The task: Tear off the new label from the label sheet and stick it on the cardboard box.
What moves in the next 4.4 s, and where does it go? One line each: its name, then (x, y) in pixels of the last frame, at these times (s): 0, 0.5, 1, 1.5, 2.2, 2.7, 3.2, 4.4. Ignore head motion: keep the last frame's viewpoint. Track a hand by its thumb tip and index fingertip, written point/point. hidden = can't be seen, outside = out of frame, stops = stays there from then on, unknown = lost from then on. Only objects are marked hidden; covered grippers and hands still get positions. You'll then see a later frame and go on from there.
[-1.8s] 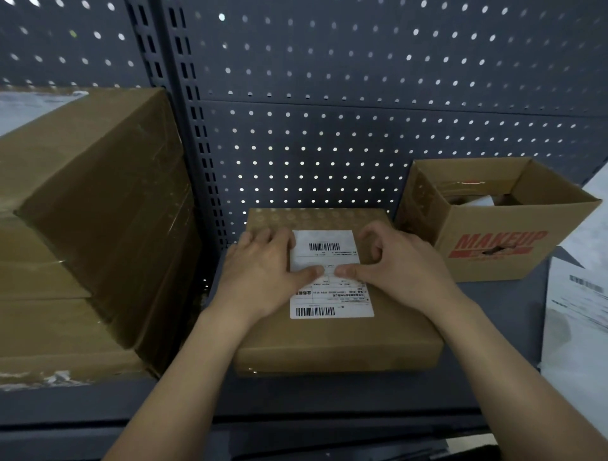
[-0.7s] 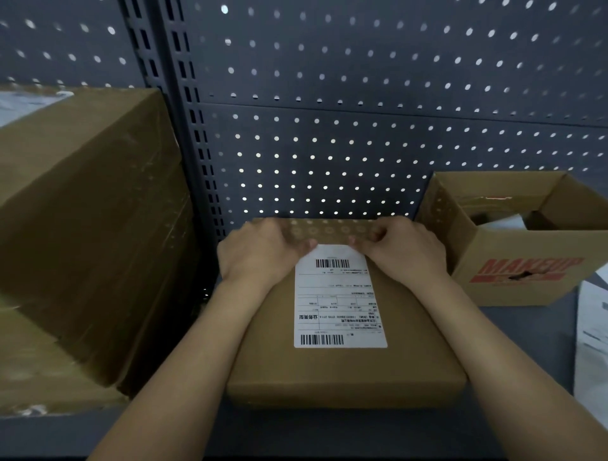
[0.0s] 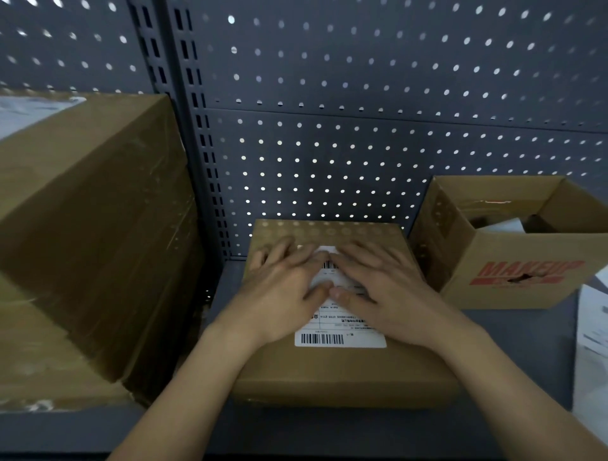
flat cardboard box with intact shipping label: (340, 309) (339, 310) (333, 309) (331, 310) (332, 317) (331, 316) (331, 315) (322, 334)
left hand: (330, 278)/(332, 247) (323, 276)/(322, 239) (329, 294)/(313, 246) (326, 299)/(326, 268) (317, 334)/(308, 300) (318, 352)/(299, 313) (326, 322)/(296, 263) (281, 325)/(224, 270)
right hand: (336, 288)/(328, 247) (332, 286)/(340, 239) (335, 296)/(340, 245) (341, 298)/(334, 262) (342, 333)/(348, 296) (340, 346)/(366, 305) (340, 323)/(363, 265) (372, 332)/(410, 290)

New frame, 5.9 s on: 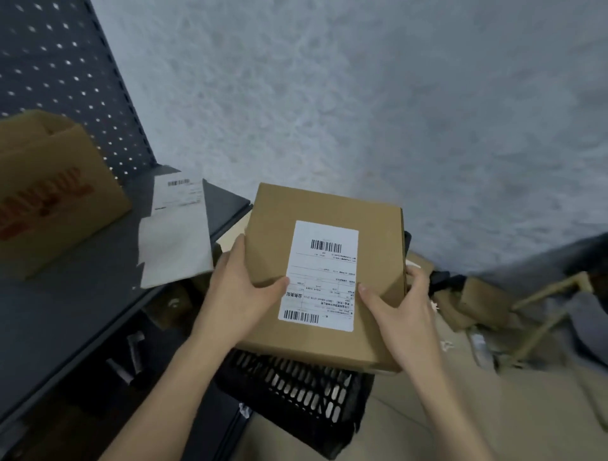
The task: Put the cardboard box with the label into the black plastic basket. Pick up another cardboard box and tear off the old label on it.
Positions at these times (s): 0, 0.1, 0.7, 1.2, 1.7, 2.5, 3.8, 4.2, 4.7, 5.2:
flat cardboard box with intact shipping label: (323, 276) (327, 273) (327, 269) (324, 293) (325, 301) (324, 298) (280, 314) (280, 314) hidden hidden
left hand: (288, 277)/(259, 235) (294, 271)/(266, 231) (305, 261)/(286, 236) (309, 282)/(292, 257) (310, 292)/(293, 265) (309, 294)/(297, 268) (177, 270)/(173, 261) outside unknown
right hand: (363, 283)/(404, 260) (362, 280)/(403, 261) (347, 276)/(384, 278) (336, 291)/(368, 298) (335, 297)/(363, 305) (334, 295)/(367, 293) (203, 248)/(210, 220) outside unknown

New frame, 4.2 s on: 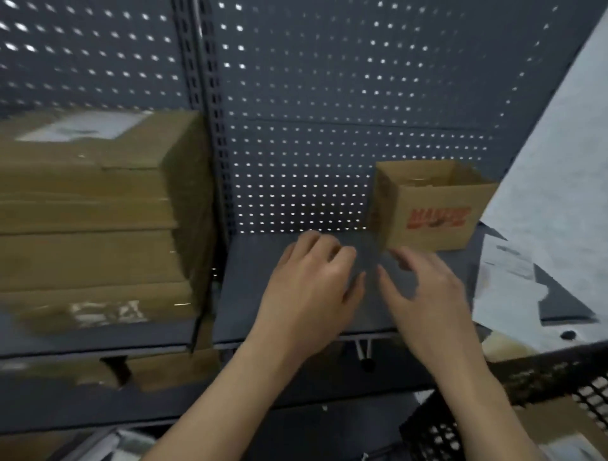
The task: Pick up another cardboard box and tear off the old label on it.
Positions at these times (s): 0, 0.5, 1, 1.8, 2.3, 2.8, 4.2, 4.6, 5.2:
flat taped cardboard box: (100, 166) (100, 166) (115, 169) (272, 173) (326, 216) (311, 250) (320, 273) stops
old torn shipping label: (85, 125) (85, 125) (77, 121) (230, 113) (328, 175) (311, 217) (308, 225) stops
left hand: (358, 272)/(345, 262) (152, 178)/(148, 149) (71, 167)/(30, 139) (208, 193)/(175, 158) (317, 239)/(289, 214) (310, 282)/(284, 257) (296, 222)/(283, 210) (295, 219)/(283, 210) (288, 221)/(281, 210)
right hand: (377, 270)/(383, 247) (200, 177)/(219, 150) (120, 188)/(135, 132) (315, 183)/(314, 156) (398, 221)/(398, 211) (368, 260)/(368, 246) (323, 203)/(321, 205) (325, 194)/(324, 199) (323, 207)/(320, 195)

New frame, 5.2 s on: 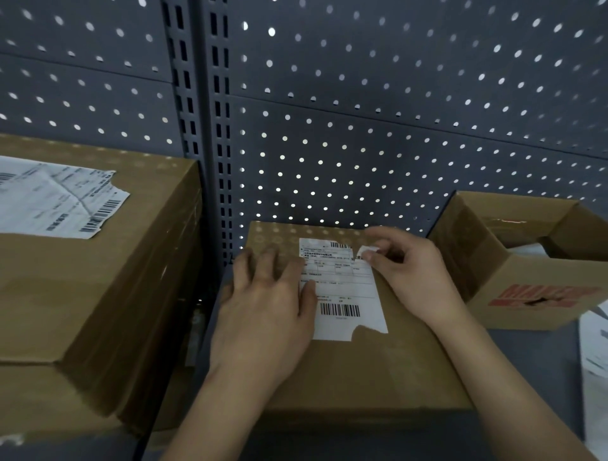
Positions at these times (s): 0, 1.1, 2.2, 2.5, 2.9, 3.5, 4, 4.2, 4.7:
narrow torn label strip: (367, 254) (390, 274) (537, 222) (511, 225) (512, 222) (548, 236) (582, 249) stops
left hand: (311, 280)/(300, 252) (302, 283)/(299, 255) (310, 287)/(307, 256) (310, 286)/(305, 256) (311, 286)/(305, 254) (309, 285)/(303, 255) (308, 284)/(302, 254) (307, 285)/(301, 255) (297, 283)/(306, 250)
right hand: (364, 252)/(362, 232) (410, 237)/(407, 231) (590, 189)/(578, 185) (565, 198)/(547, 193) (526, 214)/(523, 212) (523, 210)/(528, 217) (395, 274)/(387, 267) (356, 338)/(345, 310) (370, 314)/(363, 318)

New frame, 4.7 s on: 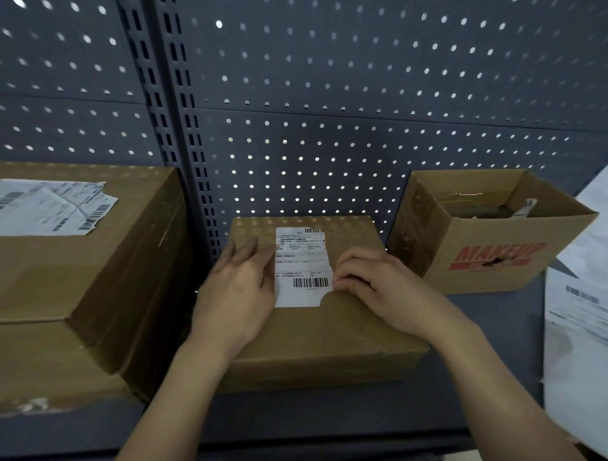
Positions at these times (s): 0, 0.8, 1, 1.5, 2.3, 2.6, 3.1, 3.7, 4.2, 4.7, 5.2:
flat taped cardboard box: (312, 300) (315, 300) (314, 300) (316, 299) (313, 300) (313, 299) (316, 298) (320, 299) (318, 301) (328, 306) (336, 311)
old torn shipping label: (302, 267) (301, 267) (300, 266) (300, 257) (295, 250) (302, 245) (314, 230) (341, 189) (341, 211) (369, 198) (421, 190)
left hand: (269, 263)/(277, 235) (262, 268)/(269, 235) (262, 269)/(269, 235) (257, 273)/(267, 234) (266, 265)/(259, 233) (266, 267)/(260, 236) (268, 268)/(259, 236) (268, 267)/(260, 237) (269, 265)/(261, 236) (286, 275)/(281, 246) (295, 274)/(285, 244)
right hand: (335, 283)/(330, 288) (328, 285)/(323, 285) (323, 270)/(320, 276) (325, 256)/(321, 262) (299, 263)/(311, 272) (312, 244)/(332, 257) (323, 221)/(328, 237) (354, 181)/(346, 179) (380, 195)/(377, 184) (421, 196)/(420, 172) (452, 190)/(457, 176)

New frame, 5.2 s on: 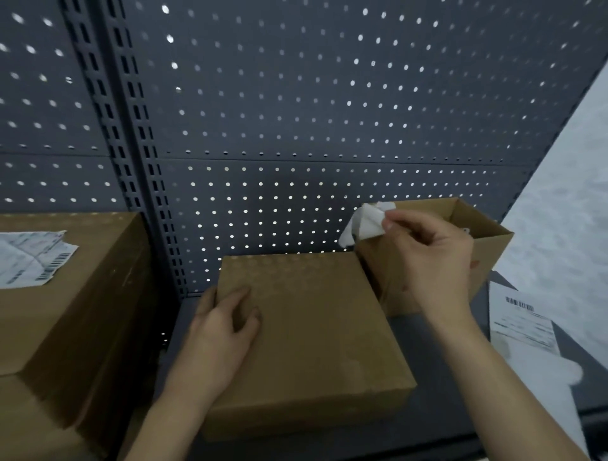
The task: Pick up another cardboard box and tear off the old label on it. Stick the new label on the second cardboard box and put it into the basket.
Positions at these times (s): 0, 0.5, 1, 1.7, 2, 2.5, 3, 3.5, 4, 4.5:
old torn shipping label: (366, 222) (426, 199) (418, 230) (412, 232) (408, 235) (432, 227) stops
white label sheet: (537, 361) (537, 361) (537, 361) (537, 361) (537, 361) (537, 361) (537, 361) (580, 379) (604, 370) outside
left hand: (258, 307)/(249, 278) (257, 307)/(248, 276) (257, 308)/(249, 278) (258, 312)/(250, 288) (261, 310)/(254, 288) (308, 313)/(311, 298) (522, 364)/(515, 345) (520, 373)/(518, 360) (527, 334)/(511, 333) (541, 344)/(540, 360)
right hand: (387, 223)/(388, 211) (443, 199)/(432, 190) (431, 212)/(420, 210) (427, 215)/(411, 205) (410, 215)/(397, 209) (457, 271)/(432, 256) (606, 392)/(595, 372) (567, 366)/(567, 348) (592, 394)/(602, 378) (592, 434)/outside

